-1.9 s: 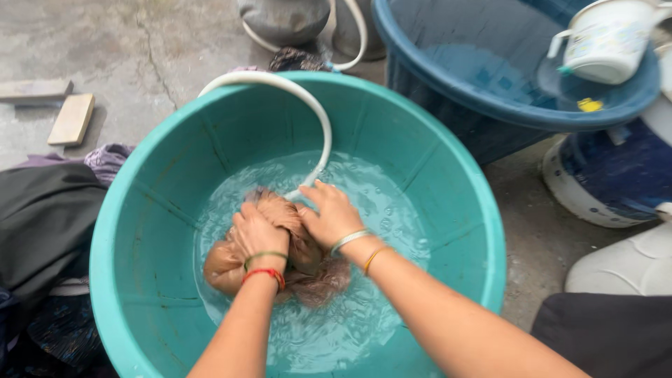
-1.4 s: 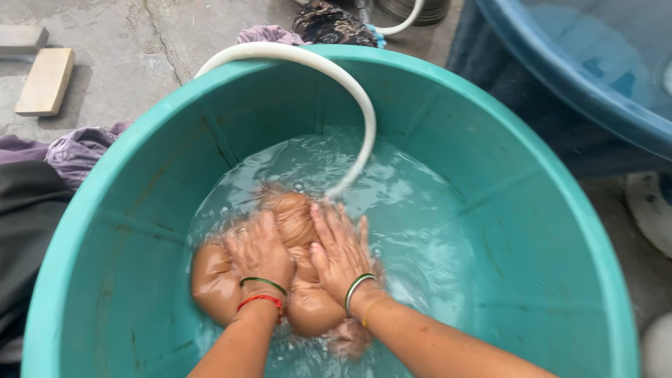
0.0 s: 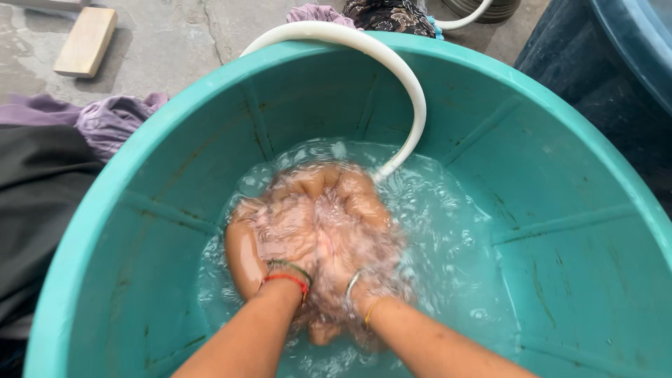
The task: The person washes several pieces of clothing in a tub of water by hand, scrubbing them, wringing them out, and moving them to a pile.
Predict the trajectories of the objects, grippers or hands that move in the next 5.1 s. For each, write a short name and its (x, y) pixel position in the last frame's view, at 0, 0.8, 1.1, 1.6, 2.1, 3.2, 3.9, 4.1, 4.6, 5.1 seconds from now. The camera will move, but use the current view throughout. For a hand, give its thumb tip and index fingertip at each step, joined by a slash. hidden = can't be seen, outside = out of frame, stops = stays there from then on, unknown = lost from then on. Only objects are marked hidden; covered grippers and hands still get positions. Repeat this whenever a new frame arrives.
brown cloth: (313, 242) (325, 255) (331, 246) (319, 258) (321, 260) (324, 250) (327, 266) (328, 262) (330, 254) (332, 311)
left hand: (320, 225)/(310, 197) (334, 216)/(326, 180) (336, 207)/(331, 171) (328, 264)/(322, 239) (345, 266)/(332, 232) (321, 216)/(317, 194) (328, 275)/(321, 237) (333, 282)/(328, 252) (338, 259)/(334, 245) (313, 247)/(305, 239)
right hand: (321, 238)/(325, 219) (343, 210)/(347, 172) (345, 206)/(349, 178) (337, 265)/(341, 223) (346, 265)/(354, 230) (334, 224)/(339, 186) (339, 267)/(337, 232) (345, 275)/(345, 237) (342, 264)/(345, 243) (376, 285)/(363, 237)

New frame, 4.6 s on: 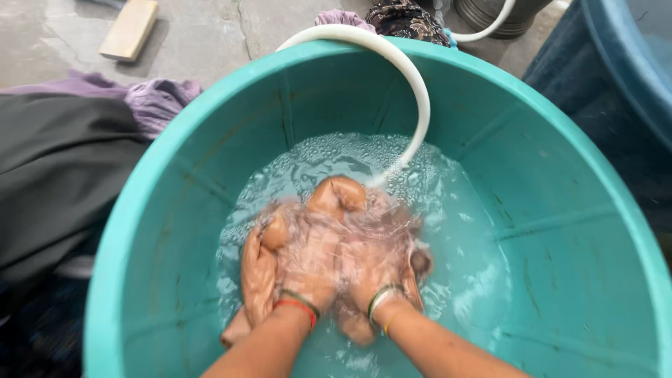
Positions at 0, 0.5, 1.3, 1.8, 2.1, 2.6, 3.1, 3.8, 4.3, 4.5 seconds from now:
brown cloth: (331, 252) (330, 313) (466, 248) (400, 308) (411, 340) (480, 247) (338, 361) (506, 348) (550, 336) (558, 348)
left hand: (338, 257)/(336, 243) (322, 236)/(314, 230) unknown
right hand: (342, 262)/(346, 244) (373, 284)/(365, 236) (503, 173)/(500, 144) (520, 228)/(515, 181) (489, 235)/(472, 173) (591, 164)/(531, 144) outside (483, 223)/(455, 176) (491, 191)/(475, 159) (495, 200)/(481, 164)

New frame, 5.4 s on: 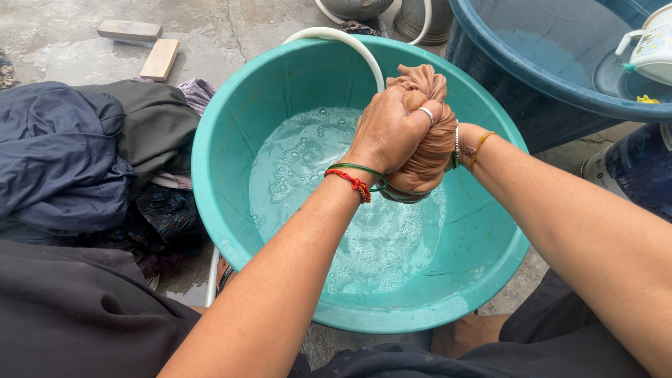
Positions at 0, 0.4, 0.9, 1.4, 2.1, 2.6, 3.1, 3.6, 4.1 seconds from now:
brown cloth: (425, 134) (426, 137) (387, 106) (354, 71) (360, 13) (348, 36) stops
navy blue garment: (61, 158) (61, 158) (61, 158) (61, 158) (61, 158) (61, 158) (61, 158) outside hidden
left hand: (437, 108)/(429, 123) (439, 108)/(426, 124) (370, 63)/(367, 67) (270, 72)/(315, 75) (315, 92)/(333, 92) (305, 104)/(320, 100) (268, 86)/(284, 78) (271, 76)/(288, 66) (295, 89)/(317, 82)
right hand: (396, 89)/(390, 67) (397, 87)/(393, 63) (387, 91)/(376, 90) (397, 59)/(384, 64) outside (226, 19)/(223, 7) (97, 182)/(23, 120) outside unknown

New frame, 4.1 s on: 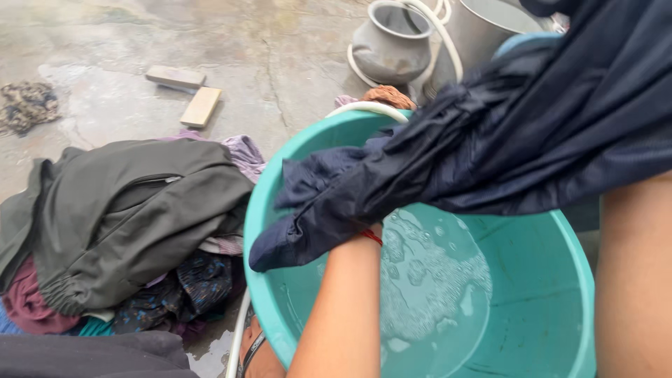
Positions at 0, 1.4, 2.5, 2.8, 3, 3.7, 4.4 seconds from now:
navy blue garment: hidden (381, 267) (380, 252) (372, 244) (369, 245) (390, 244) (392, 239)
left hand: (345, 157)/(367, 151) (366, 248)/(345, 222) (378, 221)/(365, 223) (397, 251)/(389, 220) (394, 252)/(390, 224) (351, 236)/(332, 209) (353, 237)/(333, 210)

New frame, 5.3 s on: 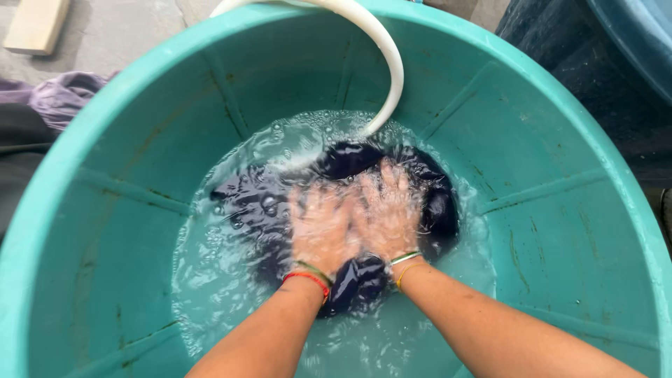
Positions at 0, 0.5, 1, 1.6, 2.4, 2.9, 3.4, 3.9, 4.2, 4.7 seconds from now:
navy blue garment: (346, 215) (360, 215) (356, 202) (354, 199) (365, 265) (487, 129) (375, 249) (375, 194) (374, 184) (362, 196)
left hand: (354, 233)/(352, 189) (327, 241)/(314, 204) (327, 239)/(309, 195) (327, 236)/(304, 204) (319, 206)/(306, 201) outside (328, 267)/(295, 242) (320, 229)/(294, 188) (325, 226)/(301, 196) (319, 219)/(327, 204)
right hand: (357, 207)/(367, 171) (334, 246)/(332, 210) (323, 250)/(325, 206) (336, 242)/(334, 209) (408, 240)/(409, 229) unknown

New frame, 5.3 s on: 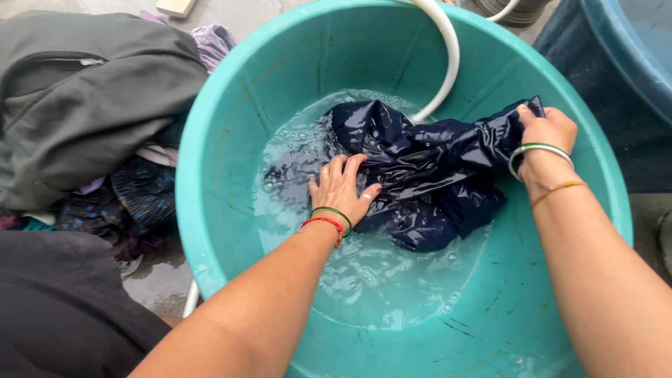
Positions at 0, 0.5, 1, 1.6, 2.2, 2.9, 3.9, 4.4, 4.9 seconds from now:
navy blue garment: (415, 173) (407, 172) (408, 169) (412, 185) (451, 127) (417, 200) (404, 210) (399, 201) (407, 197)
left hand: (373, 187)/(357, 160) (336, 189)/(319, 156) (303, 103)/(296, 110) outside (408, 145)/(395, 98) (388, 169)/(375, 145) (402, 167)/(392, 140) (406, 217)/(412, 183) (399, 198)/(407, 172)
right hand: (512, 108)/(516, 114) (379, 165)/(390, 141) (497, 91)/(496, 101) (439, 129)/(433, 92) outside (471, 142)/(481, 131) (432, 151)/(432, 142) (424, 198)/(433, 182) (429, 181)/(438, 169)

